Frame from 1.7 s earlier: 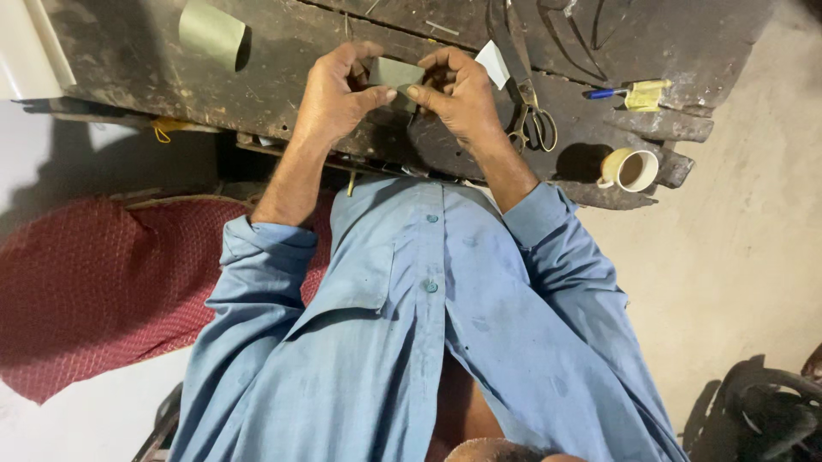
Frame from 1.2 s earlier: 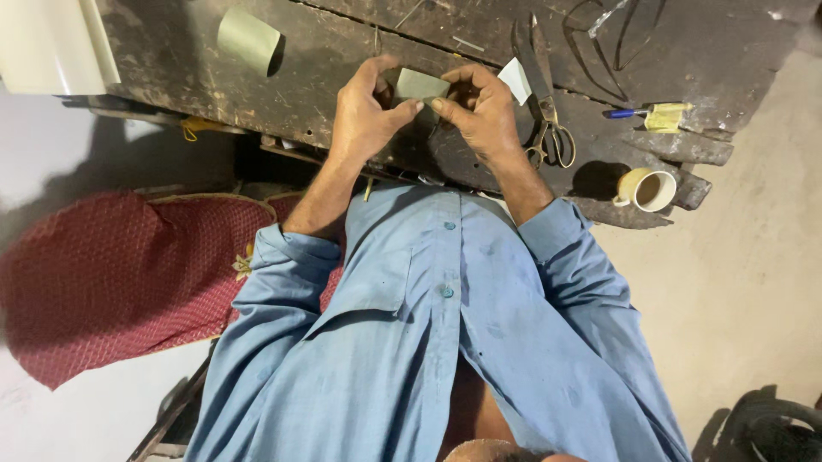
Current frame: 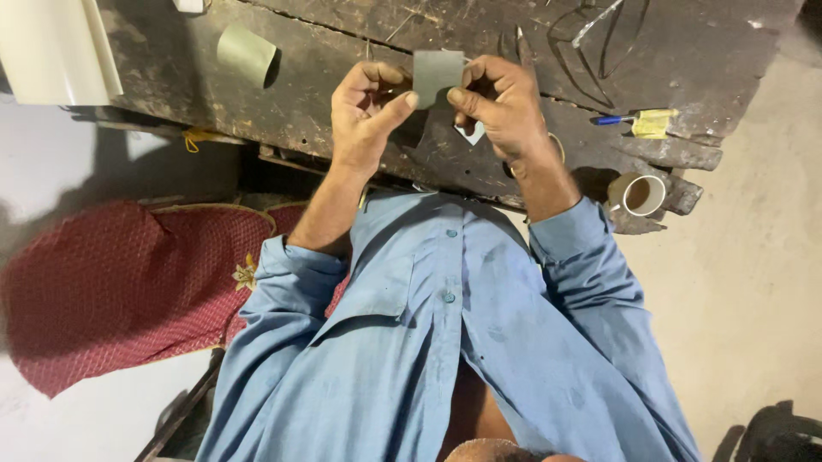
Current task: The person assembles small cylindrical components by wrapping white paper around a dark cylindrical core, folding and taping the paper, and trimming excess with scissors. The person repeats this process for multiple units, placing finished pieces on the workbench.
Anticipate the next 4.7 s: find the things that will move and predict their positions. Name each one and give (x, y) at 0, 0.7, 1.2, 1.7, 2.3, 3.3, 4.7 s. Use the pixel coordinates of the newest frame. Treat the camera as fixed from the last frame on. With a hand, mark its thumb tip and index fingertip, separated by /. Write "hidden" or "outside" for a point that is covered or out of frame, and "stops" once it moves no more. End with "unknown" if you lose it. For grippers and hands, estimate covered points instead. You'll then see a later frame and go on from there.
grey-green paper piece: (438, 77) (446, 62) (432, 42) (437, 37) (446, 37) (446, 41) (423, 38)
brass-handled scissors: (525, 58) (532, 112) (530, 112) (529, 124) (490, 103) (488, 108) (501, 101)
left hand: (416, 102)/(402, 85) (446, 68)/(433, 38) (434, 44)/(426, 16) (445, 44)/(434, 12) (452, 47)/(441, 13) (456, 46)/(444, 16) (433, 54)/(421, 28)
right hand: (447, 98)/(454, 91) (525, 168)/(539, 144) (530, 165)/(553, 142) (523, 162)/(526, 166) (502, 176)/(493, 162) (485, 174)/(496, 171) (514, 168)/(497, 158)

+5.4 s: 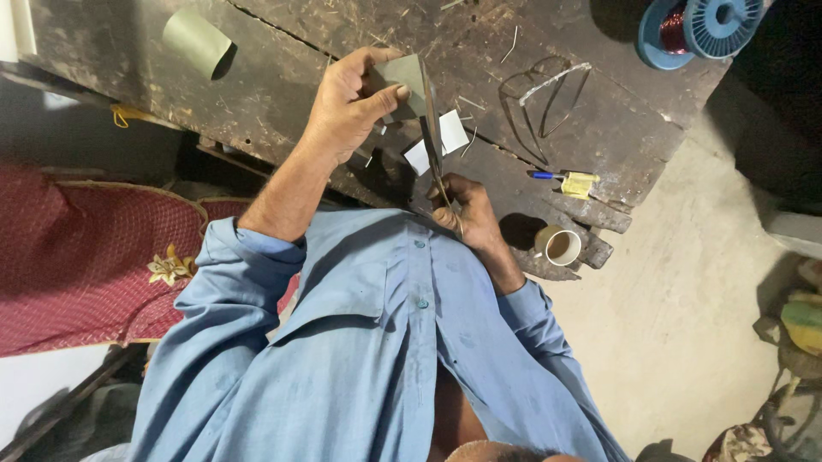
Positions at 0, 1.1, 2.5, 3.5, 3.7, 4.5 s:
grey-green paper piece: (399, 86) (397, 87) (406, 104) (365, 100) (352, 109) (417, 131)
brass-handled scissors: (435, 151) (436, 152) (440, 150) (491, 158) (495, 158) (549, 155)
left hand: (408, 91)/(404, 63) (408, 89)/(402, 62) (417, 108)/(416, 80) (364, 101)/(356, 83) (351, 114)/(339, 82) (407, 125)/(396, 112)
right hand: (433, 217)/(434, 198) (430, 215)/(439, 208) (441, 212)/(441, 207) (471, 199)/(497, 197) (484, 198)/(501, 190) (425, 147)/(434, 153)

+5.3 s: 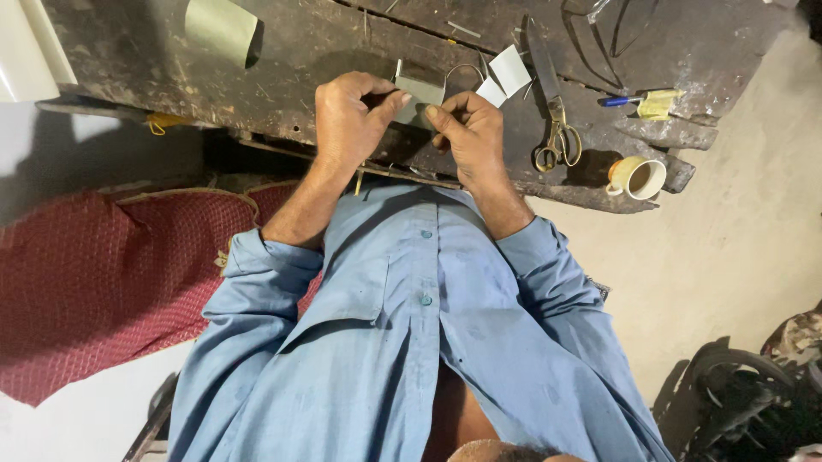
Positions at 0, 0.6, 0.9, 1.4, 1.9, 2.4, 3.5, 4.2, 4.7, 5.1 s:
grey-green paper piece: (419, 99) (397, 97) (384, 81) (359, 71) (382, 78) (394, 104) (363, 123) (357, 107) (350, 124) (342, 106)
small white paper piece: (510, 71) (510, 71) (510, 71) (497, 56) (442, 82) (410, 84) (416, 85) (522, 14) stops
left hand: (404, 94)/(391, 87) (385, 88)/(371, 84) (368, 73)/(355, 77) (345, 70)/(325, 41) (372, 74)/(363, 49) (395, 86)/(394, 80) (371, 99)/(379, 85) (357, 104)/(357, 81) (344, 107)/(357, 100) (357, 94)/(348, 108)
right hand: (431, 109)/(442, 116) (420, 113)/(429, 114) (481, 99)/(497, 93) (468, 78)/(492, 56) (430, 100)/(439, 62) (441, 105)/(451, 69) (430, 114)/(446, 112) (503, 108)/(513, 101) (483, 124)/(505, 97) (487, 115)/(503, 90)

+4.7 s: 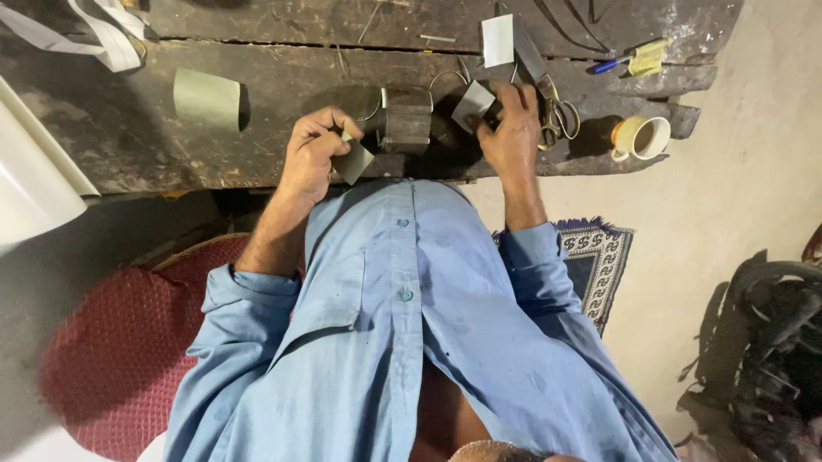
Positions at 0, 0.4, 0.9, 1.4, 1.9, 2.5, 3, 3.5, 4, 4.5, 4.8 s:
grey-green paper piece: (352, 159) (340, 143) hidden hidden hidden hidden hidden (362, 152) (395, 150) (406, 115) (414, 111)
small white paper piece: (473, 105) (466, 111) (433, 119) (406, 121) (408, 119) (406, 120) (447, 178) (467, 163) (473, 132) (472, 118) (460, 112)
left hand: (343, 144)/(353, 135) (351, 128)/(346, 144) (396, 138)/(394, 108) (396, 123)/(385, 130) (390, 123)/(379, 126) (402, 128)/(390, 124) (413, 155)/(396, 148) (321, 118)/(348, 103) (380, 155)/(368, 135) (397, 120)/(381, 126) (411, 123)/(380, 104)
right hand: (477, 121)/(493, 92) (478, 110)/(489, 83) (465, 117)/(476, 105) (432, 116)/(439, 98) (427, 123)/(439, 110) (429, 129)/(443, 123) (455, 141)/(459, 137) (452, 131)/(459, 138) (446, 113)/(450, 118) (442, 112)/(451, 111) (435, 121)/(436, 115)

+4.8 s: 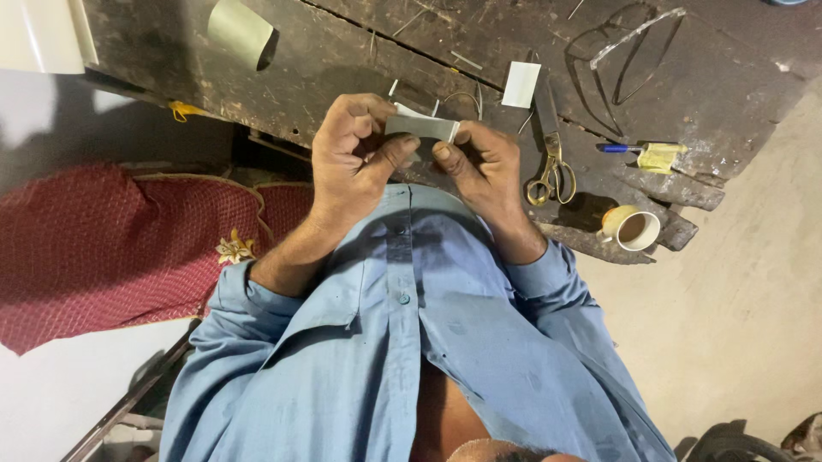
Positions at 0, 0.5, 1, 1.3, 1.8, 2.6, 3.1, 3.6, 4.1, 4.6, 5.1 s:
grey-green paper piece: (420, 131) (426, 138) (416, 129) (413, 122) (416, 116) (417, 120) (412, 124) (431, 116) (433, 122) (441, 122) (444, 123)
left hand: (412, 140)/(389, 111) (420, 146)/(409, 101) (413, 135)/(408, 97) (405, 127)/(399, 87) (409, 121)/(400, 82) (413, 132)/(408, 110) (407, 138)/(401, 127) (417, 133)/(411, 99) (419, 135)/(413, 87) (436, 155)/(424, 78) (429, 140)/(425, 83)
right hand: (436, 147)/(441, 145) (444, 141)/(448, 158) (450, 137)/(465, 114) (565, 248)/(607, 220) (447, 131)/(449, 103) (436, 129)/(433, 120) (433, 132)/(433, 126) (456, 114)/(458, 109) (449, 128)/(451, 110) (457, 127)/(459, 102) (458, 130)/(459, 106)

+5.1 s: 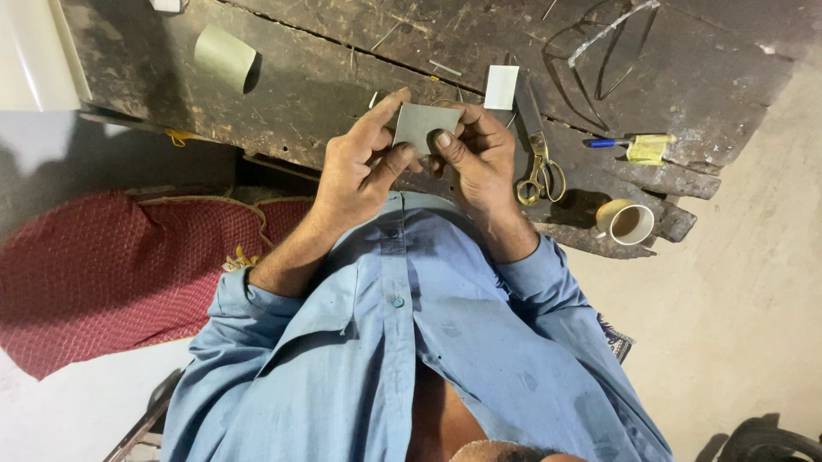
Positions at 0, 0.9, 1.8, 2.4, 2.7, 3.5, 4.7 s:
grey-green paper piece: (426, 130) (418, 121) (415, 141) (422, 142) (428, 138) (415, 160) hidden
small white paper piece: hidden hidden hidden hidden hidden (416, 152) (425, 101)
left hand: (413, 148)/(404, 93) (394, 135)/(400, 129) (403, 148)/(409, 144) (411, 145)/(413, 143) (417, 144)/(413, 143) (397, 162)/(403, 136) (408, 89)/(410, 120)
right hand: (441, 136)/(441, 112) (430, 141)/(441, 139) (434, 163)/(437, 160) (446, 154)/(446, 159) (446, 153)/(445, 153) (432, 158)/(439, 141) (435, 126)/(435, 129)

